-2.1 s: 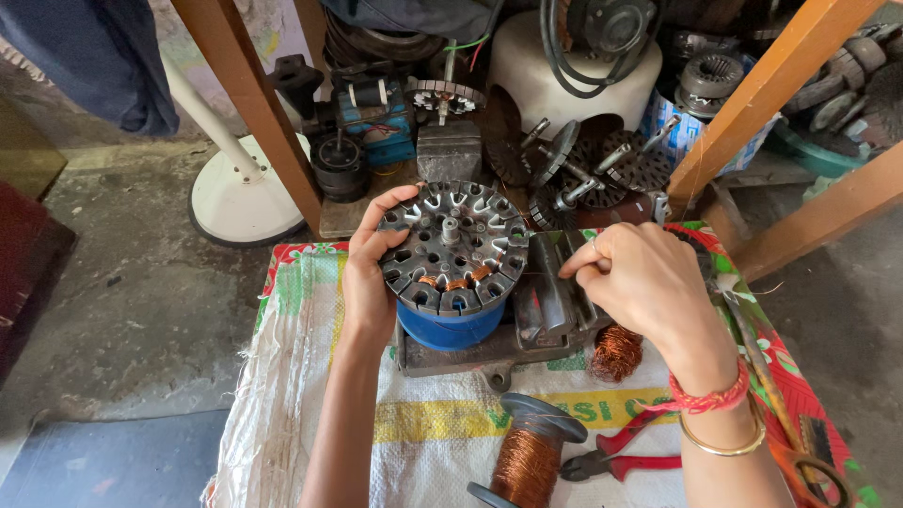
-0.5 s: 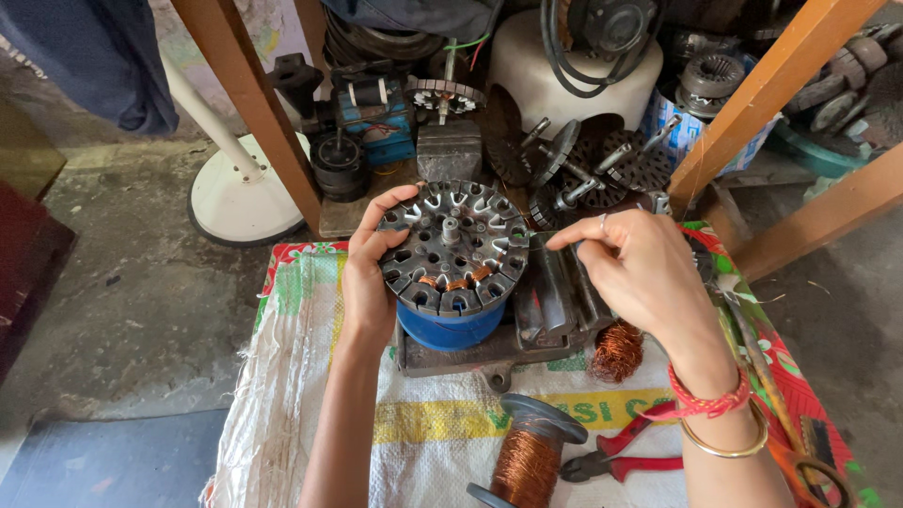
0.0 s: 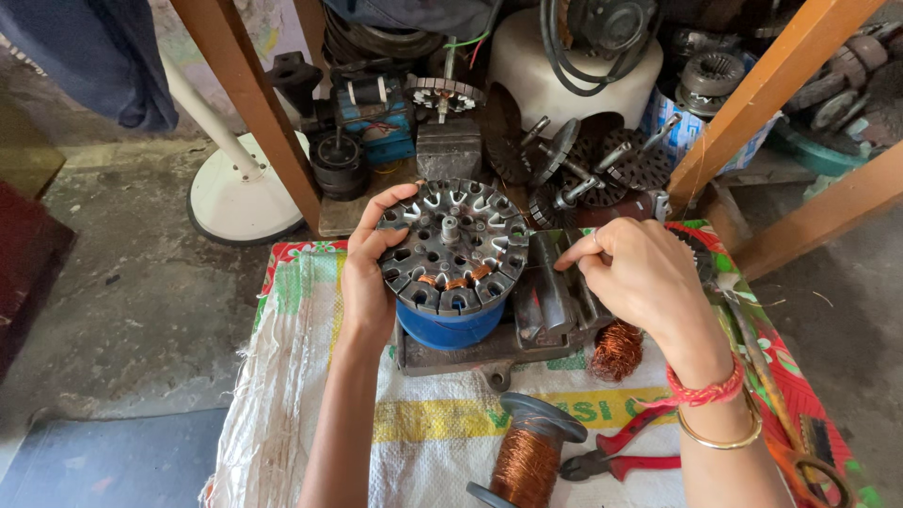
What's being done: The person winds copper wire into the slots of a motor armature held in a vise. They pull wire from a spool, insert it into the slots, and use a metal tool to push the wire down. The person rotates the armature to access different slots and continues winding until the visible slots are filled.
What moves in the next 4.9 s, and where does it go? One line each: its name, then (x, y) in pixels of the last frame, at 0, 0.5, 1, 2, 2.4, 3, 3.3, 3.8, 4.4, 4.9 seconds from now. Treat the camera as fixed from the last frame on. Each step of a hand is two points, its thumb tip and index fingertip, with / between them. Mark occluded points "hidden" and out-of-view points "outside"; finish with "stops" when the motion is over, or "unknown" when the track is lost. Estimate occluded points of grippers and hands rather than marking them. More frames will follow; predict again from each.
thin strand of copper wire: (552, 268) (546, 227) (519, 281) (519, 280) (512, 300) (551, 239) (567, 247) (561, 225) (518, 283) (516, 291)
right hand: (597, 261)/(566, 260) (563, 271)/(562, 233) (537, 294)/(537, 275) (558, 277)/(534, 272) (544, 295)/(525, 297) (598, 243)/(564, 237) (614, 248)/(579, 240) (586, 258)/(576, 225) (539, 287)/(526, 269) (545, 296)/(530, 285)

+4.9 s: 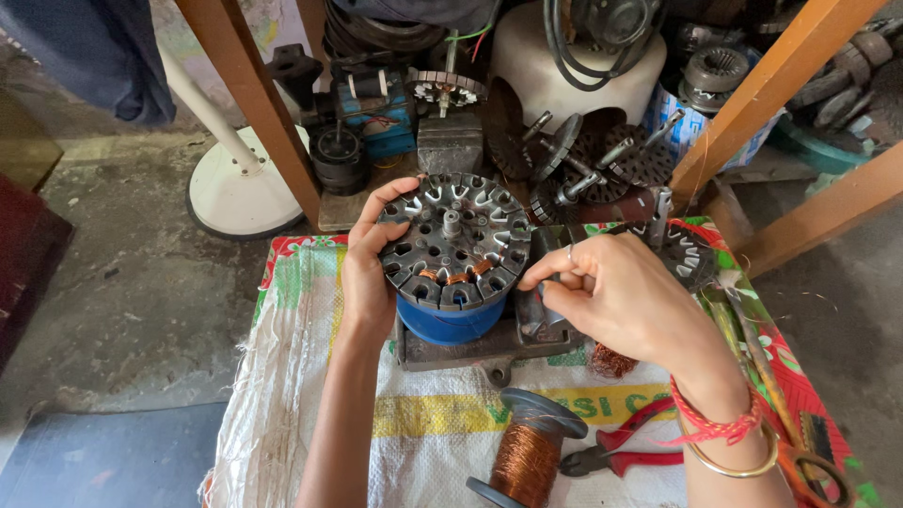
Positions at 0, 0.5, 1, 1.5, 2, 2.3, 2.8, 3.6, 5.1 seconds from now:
thin strand of copper wire: (516, 286) (518, 272) (549, 242) (570, 252) (530, 251) (519, 279) (534, 255) (557, 256) (532, 240)
right hand: (545, 292)/(531, 281) (542, 280)/(531, 277) (569, 248)/(566, 244) (581, 256)/(582, 244) (537, 278)/(542, 249) (531, 287)/(529, 272) (565, 264)/(579, 277) (569, 266)/(567, 250) (557, 248)/(550, 239)

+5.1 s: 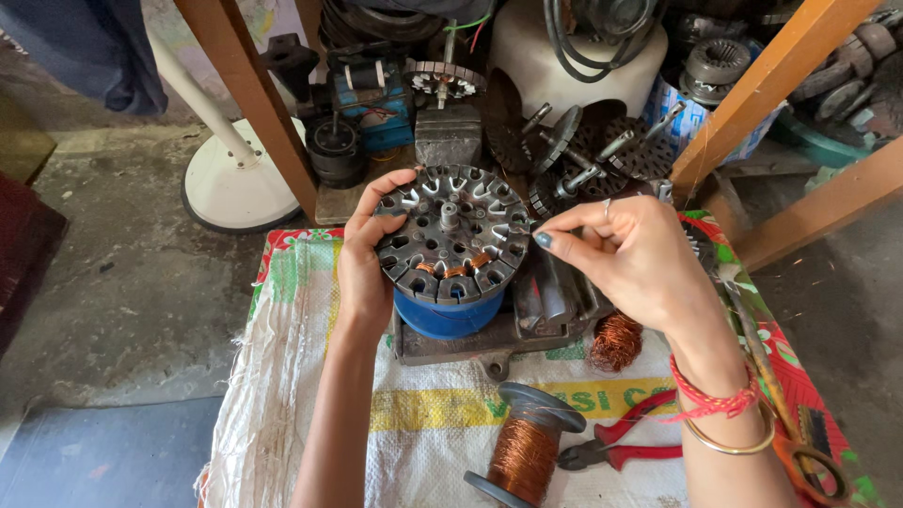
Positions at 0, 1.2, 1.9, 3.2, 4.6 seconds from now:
thin strand of copper wire: (531, 234) (548, 233) (529, 252) (554, 229) hidden
right hand: (556, 242)/(549, 233) (561, 252)/(562, 229) (533, 271)/(538, 224) (575, 237)/(577, 232) (536, 398)/(517, 350)

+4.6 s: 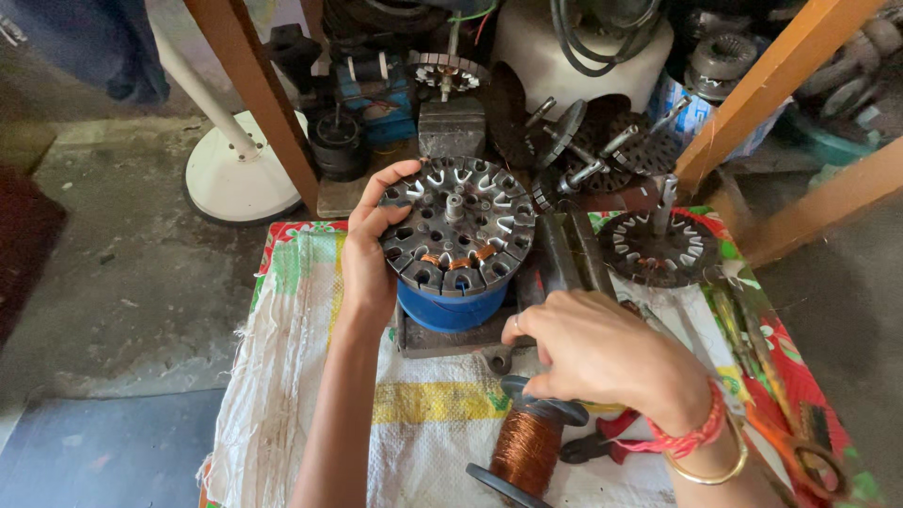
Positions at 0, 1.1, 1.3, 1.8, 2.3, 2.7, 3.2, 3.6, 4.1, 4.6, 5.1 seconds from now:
grey spool of copper wire: (528, 444) (549, 188) (543, 187) (524, 138) (524, 100) (558, 183) (522, 159) (487, 169) (481, 205) (511, 151) (444, 148)
thin strand of copper wire: hidden hidden hidden hidden (531, 189) (545, 178) (563, 162) (559, 168) (554, 174) (504, 202) (539, 185)
left hand: (401, 211)/(416, 165) (526, 261)/(460, 122) (506, 258)/(482, 128) (501, 213)/(467, 92) (515, 176)/(446, 65) (500, 245)/(508, 106) (499, 231)/(468, 100) (454, 206)/(439, 93) (456, 202)/(454, 108) (474, 184)/(435, 69) (378, 148)/(404, 121)
right hand: (537, 393)/(518, 345) (616, 172)/(631, 145) (608, 170)/(620, 136) (598, 156)/(589, 140) (563, 202)/(545, 195) (583, 183)/(585, 182) (571, 174)/(562, 175) (539, 214)/(526, 217) (571, 176)/(560, 179) (529, 220)/(494, 201) (518, 218)/(501, 229)

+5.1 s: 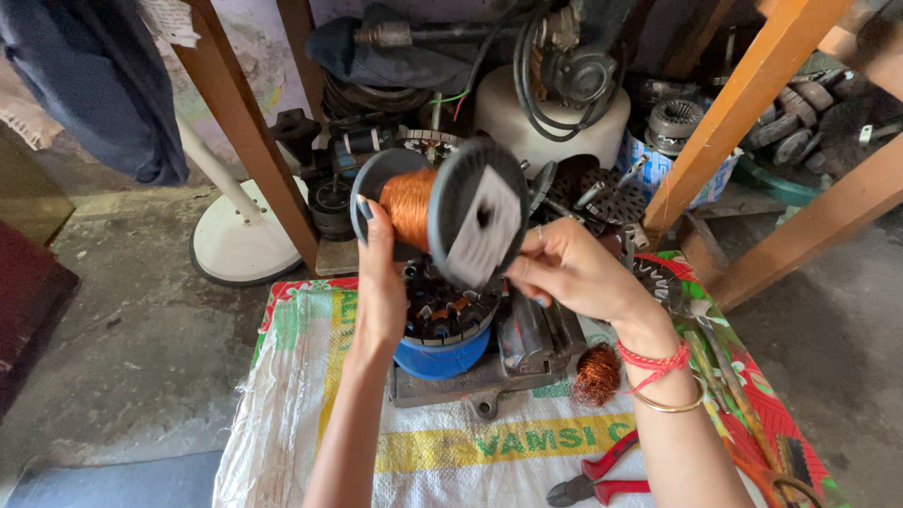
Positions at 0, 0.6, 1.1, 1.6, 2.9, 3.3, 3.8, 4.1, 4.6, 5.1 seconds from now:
grey spool of copper wire: (430, 209) (480, 227) (442, 192) (474, 284) (469, 247) (496, 231) (454, 204) (458, 229) (510, 258) (502, 250)
thin strand of copper wire: (518, 238) (553, 219) (477, 247) (519, 244) hidden (540, 215) (473, 267) (500, 255) (542, 237) (524, 259)
left hand: (371, 212)/(395, 186) (457, 235)/(422, 154) (407, 228)/(356, 157) (442, 246)/(446, 212) (407, 226)/(429, 212) (476, 250)/(440, 156) (415, 217)/(389, 170) (400, 215)/(416, 224) (489, 266)/(469, 179) (481, 261)/(463, 174)
right hand: (503, 268)/(488, 279) (574, 227)/(558, 215) (523, 288)/(482, 256) (535, 246)/(529, 257) (535, 227)/(532, 250) (556, 215)/(534, 222) (495, 293)/(462, 290) (505, 270)/(503, 284) (559, 235)/(543, 250) (555, 260)/(523, 262)

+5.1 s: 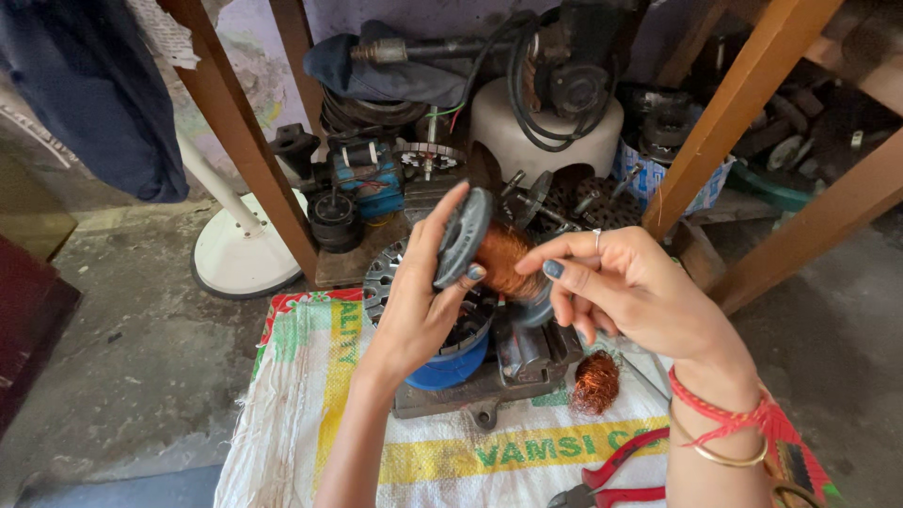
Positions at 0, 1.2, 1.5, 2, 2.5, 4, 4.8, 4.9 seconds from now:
grey spool of copper wire: (499, 260) (476, 243) (459, 221) (436, 214) (480, 267) (466, 261) (478, 241) (461, 232)
thin strand of copper wire: (521, 268) (535, 215) (462, 276) (463, 280) hidden hidden hidden hidden
left hand: (479, 270)/(460, 186) (453, 235)/(432, 174) (431, 240)/(390, 161) (398, 234)/(376, 187) (436, 266)/(446, 213) (415, 248)/(421, 272) (451, 251)/(421, 174) (432, 244)/(396, 166)
right hand: (551, 269)/(520, 271) (572, 237)/(538, 229) (494, 287)/(454, 290) (493, 313)/(453, 314) (541, 266)/(512, 256) (539, 254)/(511, 255) (523, 294)/(494, 266) (489, 305)/(460, 283)

